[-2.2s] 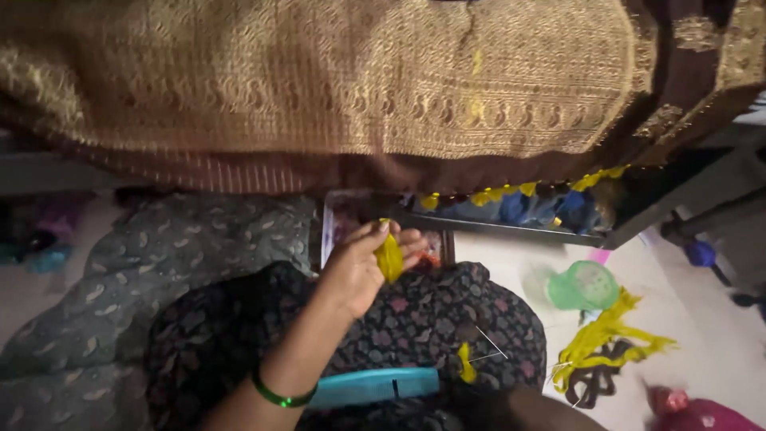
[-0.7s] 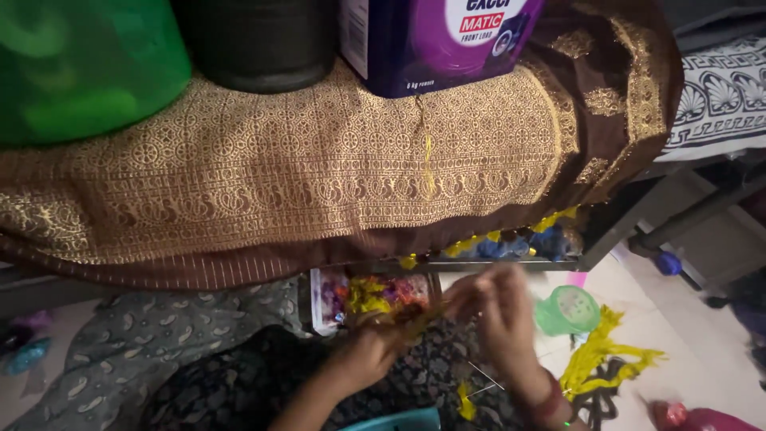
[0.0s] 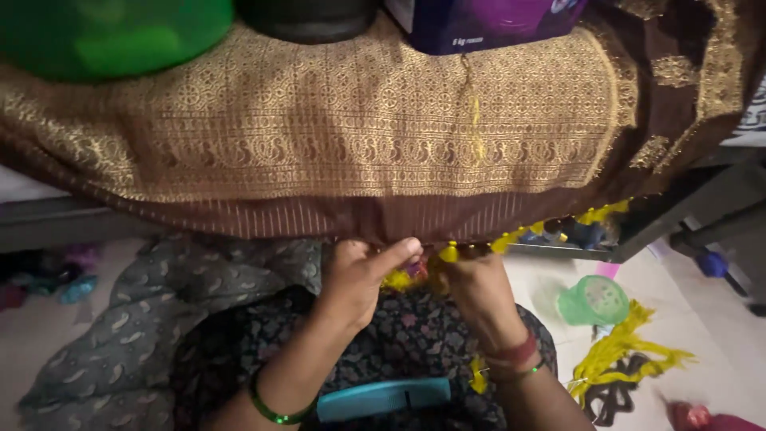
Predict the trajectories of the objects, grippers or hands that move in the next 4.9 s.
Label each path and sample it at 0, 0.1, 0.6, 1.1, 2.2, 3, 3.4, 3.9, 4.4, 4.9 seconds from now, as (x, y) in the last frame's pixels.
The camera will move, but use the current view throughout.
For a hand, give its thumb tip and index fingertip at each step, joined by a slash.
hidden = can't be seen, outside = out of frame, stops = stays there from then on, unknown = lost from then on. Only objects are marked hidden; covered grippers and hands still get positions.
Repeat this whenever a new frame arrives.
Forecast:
small yellow thread bundle: (436, 275) (427, 276) (432, 274) (426, 276) (426, 271) (450, 241) (417, 254) (420, 250) stops
left hand: (409, 245)/(412, 238) (413, 249)/(412, 238) (428, 257)/(432, 250) (425, 258)/(428, 246) (419, 237)/(433, 248) (419, 252)/(428, 258) (413, 250)/(429, 254) (410, 244)/(410, 244) (414, 242)/(423, 244) (419, 244)/(423, 245)
right hand: (442, 251)/(439, 240) (442, 258)/(448, 231) (449, 260)/(441, 243) (449, 262)/(450, 265) (444, 249)/(445, 241) (509, 229)/(520, 217) (442, 312)/(426, 284) (430, 247)/(418, 247) (467, 209)/(472, 199) (477, 213)/(478, 201)

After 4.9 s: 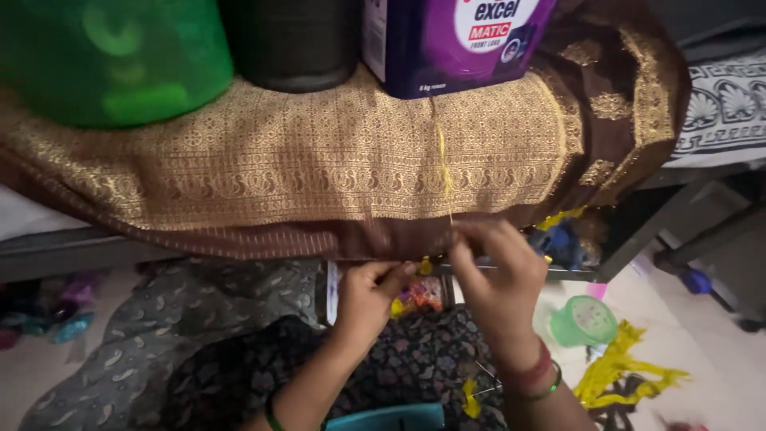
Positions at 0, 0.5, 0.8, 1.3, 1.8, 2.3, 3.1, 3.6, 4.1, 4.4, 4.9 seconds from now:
small yellow thread bundle: (415, 278) (417, 281) (399, 270) hidden hidden hidden hidden (378, 290) (398, 271) (368, 285) (365, 292)
left hand: (411, 267)/(415, 269) (402, 265)/(413, 269) (383, 257)/(393, 258) (406, 268)/(415, 269) (410, 264)/(411, 273) (403, 272)/(402, 280) (400, 281)/(407, 276) (394, 278)/(389, 270) (399, 275)/(400, 272) (389, 280)/(384, 270) (395, 272)/(396, 270)
right hand: (458, 235)/(459, 225) (483, 356)/(475, 347) (719, 330)/(719, 328) (408, 321)/(393, 277) (472, 324)/(466, 291) (464, 321)/(450, 302) (388, 284)/(375, 269) (386, 258)/(383, 248) (443, 291)/(416, 280) (393, 275)/(389, 261) (404, 279)/(402, 265)

